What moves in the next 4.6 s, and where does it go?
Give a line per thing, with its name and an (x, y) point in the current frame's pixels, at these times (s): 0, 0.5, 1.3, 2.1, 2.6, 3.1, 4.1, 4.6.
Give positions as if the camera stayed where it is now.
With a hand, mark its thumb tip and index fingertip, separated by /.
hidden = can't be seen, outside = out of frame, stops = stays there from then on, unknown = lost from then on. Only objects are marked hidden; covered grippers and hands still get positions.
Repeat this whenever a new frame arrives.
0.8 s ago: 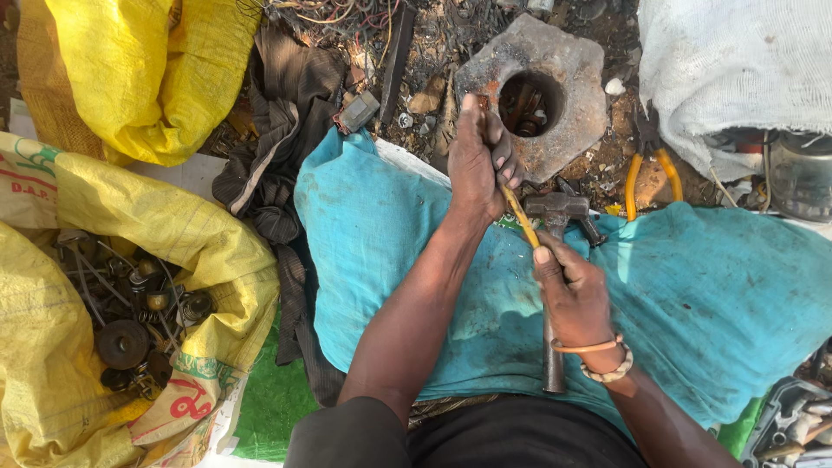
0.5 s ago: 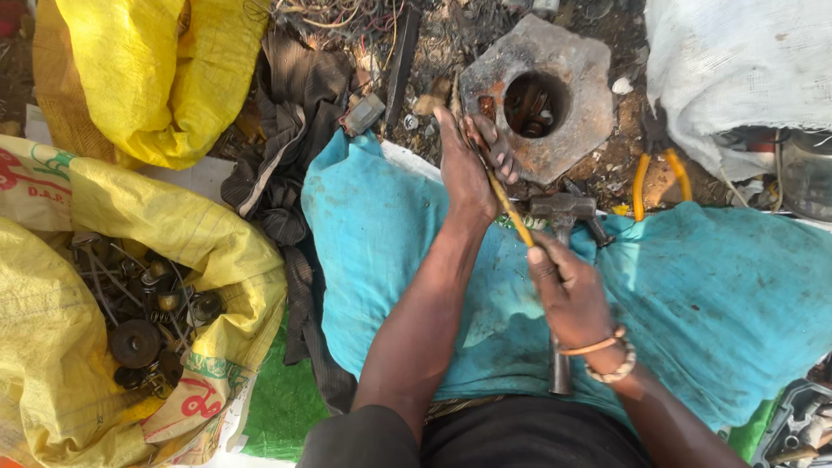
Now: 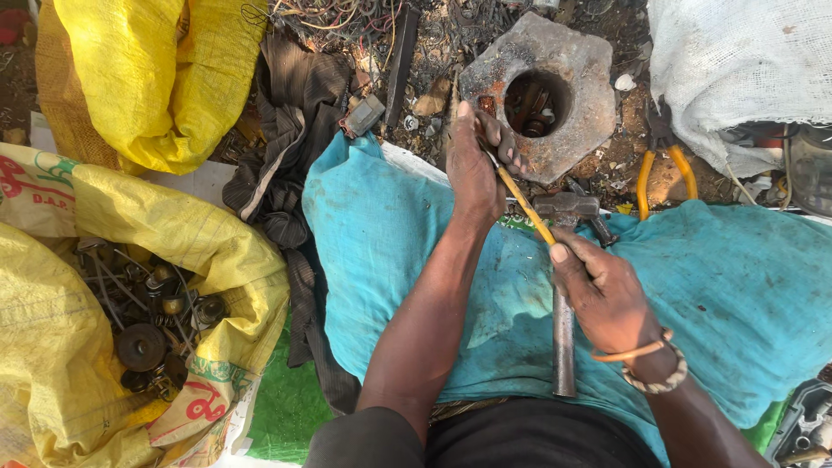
screwdriver with yellow shaft and green handle: (543, 230) (532, 232) (521, 231) (530, 224) (525, 222) (510, 240) (520, 227) (512, 233)
small dark metal part with copper: (481, 134) (469, 129) hidden (470, 121) hidden hidden (453, 122) (451, 119)
left hand: (457, 108)/(490, 139) (446, 110)/(481, 141) (451, 97)/(479, 135) (446, 89)/(480, 133) (447, 90)/(461, 137) (443, 91)/(451, 141) (425, 101)/(468, 130) (433, 89)/(463, 139)
right hand: (554, 255)/(548, 235) (536, 258)/(544, 231) (529, 249)/(511, 243) (532, 251)/(536, 224) (525, 249)/(535, 216) (527, 257)/(503, 244) (519, 249)/(530, 219) (536, 247)/(501, 244)

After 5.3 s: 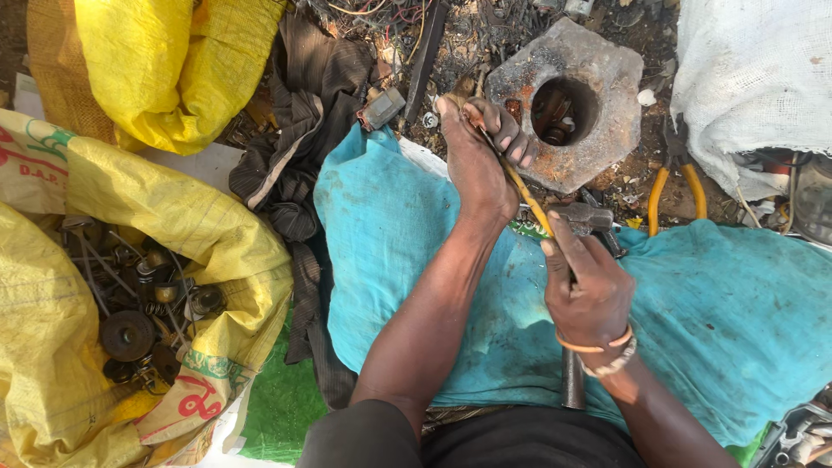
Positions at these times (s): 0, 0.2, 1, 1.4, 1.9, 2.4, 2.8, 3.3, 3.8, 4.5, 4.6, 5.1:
screwdriver with yellow shaft and green handle: (542, 220) (538, 227) (519, 228) (527, 224) (517, 237) (526, 228) (516, 230) (533, 211) (529, 219) (568, 202) (584, 203) (548, 220)
small dark metal part with copper: (473, 118) (479, 116) (460, 120) (477, 117) (473, 120) (463, 118) (467, 113) (484, 114) (500, 115) hidden hidden hidden
left hand: (437, 103)/(489, 130) (444, 96)/(494, 132) (428, 96)/(474, 135) (446, 95)/(490, 132) (442, 92)/(484, 142) (435, 94)/(480, 133) (440, 88)/(482, 129) (452, 93)/(484, 127) (474, 93)/(512, 127) (484, 81)/(507, 118) (501, 95)/(508, 139) (490, 94)/(512, 120)
right hand: (544, 247)/(556, 217) (542, 251)/(544, 225) (531, 249)/(526, 232) (532, 243)/(536, 222) (536, 242)/(509, 259) (539, 238)/(523, 239) (538, 241)/(511, 243) (538, 241)/(540, 207) (525, 243)/(535, 211) (574, 227)/(578, 193) (589, 228)/(592, 193) (545, 252)/(561, 217)

